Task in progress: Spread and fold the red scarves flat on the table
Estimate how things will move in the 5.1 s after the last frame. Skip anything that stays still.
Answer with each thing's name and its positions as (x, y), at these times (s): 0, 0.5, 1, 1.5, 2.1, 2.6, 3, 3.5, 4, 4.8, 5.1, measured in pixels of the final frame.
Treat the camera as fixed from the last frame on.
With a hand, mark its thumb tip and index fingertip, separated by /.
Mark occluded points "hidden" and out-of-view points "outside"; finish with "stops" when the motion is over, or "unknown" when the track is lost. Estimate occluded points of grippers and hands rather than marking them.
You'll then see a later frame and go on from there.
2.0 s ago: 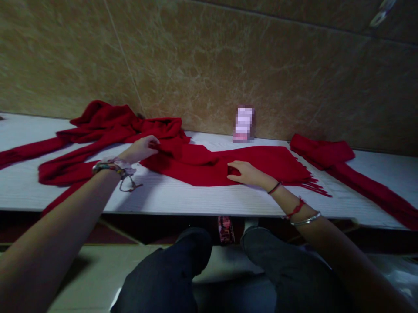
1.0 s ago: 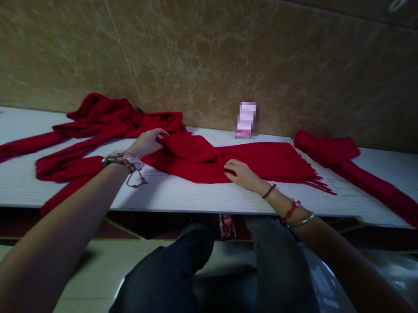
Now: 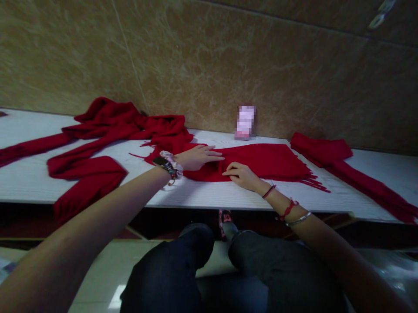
left hand: (202, 160)/(221, 160) (210, 166)/(218, 168) (205, 166)/(210, 164) (196, 158)/(198, 154) (179, 155)/(180, 158) (190, 148)/(174, 147) (192, 149)/(176, 146) (181, 151)/(171, 149) unknown
right hand: (230, 175)/(221, 178) (234, 175)/(226, 176) (234, 174)/(226, 175) (234, 174)/(226, 175) (233, 173)/(226, 174) (233, 173)/(226, 174) (233, 173)/(226, 174) (233, 173)/(226, 174) (233, 173)/(226, 175) (220, 172)/(214, 173) (223, 171)/(217, 171)

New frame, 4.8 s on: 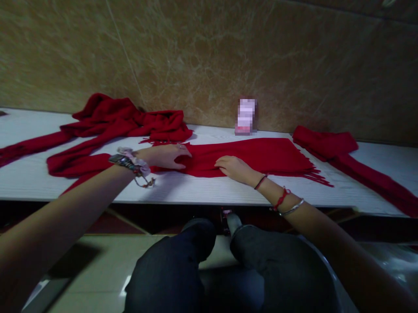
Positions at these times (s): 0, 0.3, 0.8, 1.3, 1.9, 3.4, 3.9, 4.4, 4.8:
left hand: (184, 163)/(190, 157) (171, 158)/(185, 155) (179, 169)/(188, 170) (180, 165)/(185, 169) (181, 164)/(186, 167) (194, 172)/(199, 168) (197, 167)/(201, 165) (172, 160)/(176, 160) (157, 154)/(159, 158)
right hand: (220, 168)/(214, 169) (223, 167)/(217, 168) (221, 172)/(219, 175) (222, 172)/(218, 173) (222, 172)/(219, 173) (230, 173)/(221, 171) (228, 172)/(222, 173) (236, 173)/(225, 169) (235, 176)/(225, 170)

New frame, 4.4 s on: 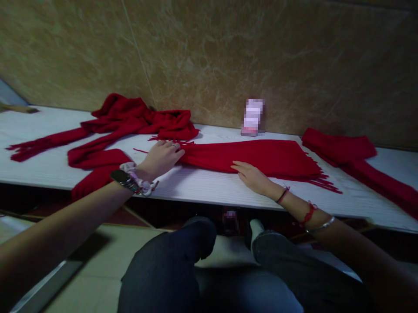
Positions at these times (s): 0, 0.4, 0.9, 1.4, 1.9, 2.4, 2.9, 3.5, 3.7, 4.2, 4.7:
left hand: (177, 156)/(181, 157) (163, 150)/(165, 155) (153, 131)/(157, 134) (160, 143)/(153, 138) (174, 142)/(172, 143) (177, 144)/(172, 131) (162, 137)/(156, 126) (201, 147)/(205, 144) (200, 151)/(205, 148) (205, 160)/(209, 153) (214, 169)/(219, 165)
right hand: (239, 173)/(229, 168) (238, 175)/(229, 169) (251, 176)/(239, 169) (250, 168)/(241, 163) (260, 157)/(258, 148) (265, 157)/(262, 149) (265, 157)/(261, 150) (238, 158)/(233, 149) (238, 162)/(232, 154) (236, 170)/(229, 160) (250, 179)/(239, 168)

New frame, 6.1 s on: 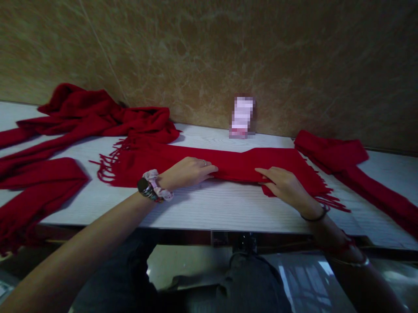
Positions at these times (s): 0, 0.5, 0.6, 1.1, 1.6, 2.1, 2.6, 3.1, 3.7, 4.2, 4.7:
left hand: (214, 176)/(215, 172) (213, 177)/(216, 176) (213, 179)/(216, 178) (216, 191)/(218, 193) (216, 191)/(215, 194) (218, 187)/(215, 164) (218, 188)/(213, 164) (219, 190)/(212, 163) (228, 172)/(221, 154) unknown
right hand: (265, 180)/(253, 171) (275, 181)/(264, 178) (278, 184)/(270, 184) (269, 191)/(262, 191) (244, 186)/(231, 180) (234, 190)/(222, 179) (231, 169)/(224, 158) (232, 168)/(227, 157) (256, 158)/(250, 146) (287, 161)/(285, 153) (255, 164)/(251, 155)

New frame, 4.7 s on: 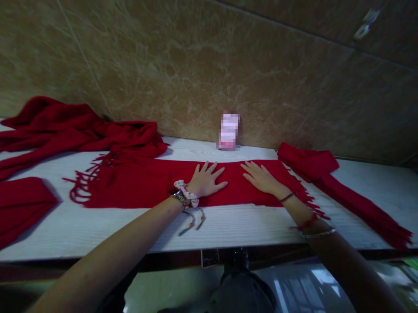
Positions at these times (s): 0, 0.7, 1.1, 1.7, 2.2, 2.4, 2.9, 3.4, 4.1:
left hand: (228, 183)/(224, 168) (232, 186)/(235, 174) (266, 205)/(270, 190) (259, 202)/(269, 192) (259, 206)/(269, 202) (261, 204)/(271, 201) unknown
right hand: (243, 175)/(239, 166) (279, 197)/(270, 191) (287, 196)/(273, 192) (292, 203)/(281, 200) (290, 202)/(286, 206) (288, 180)/(283, 179) (276, 176)/(273, 168) (254, 171)/(250, 163) (265, 168)/(262, 160)

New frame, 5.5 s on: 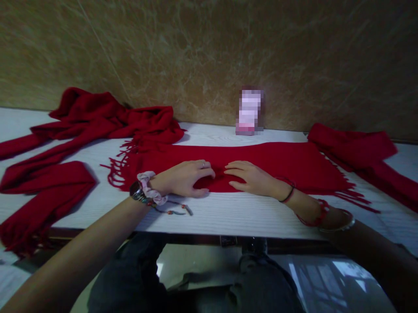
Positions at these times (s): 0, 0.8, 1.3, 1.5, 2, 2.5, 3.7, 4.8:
left hand: (209, 191)/(213, 180) (205, 180)/(212, 179) (208, 181)/(212, 184) (206, 179)/(213, 184) (205, 182)/(214, 186) (165, 180)/(177, 182) (132, 182)/(145, 181) (122, 186)/(136, 185)
right hand: (230, 183)/(222, 175) (233, 180)/(231, 184) (227, 186)/(224, 184) (227, 185)/(227, 188) (227, 187)/(224, 189) (228, 192)/(223, 192) (184, 189)/(183, 183) (165, 187)/(165, 190)

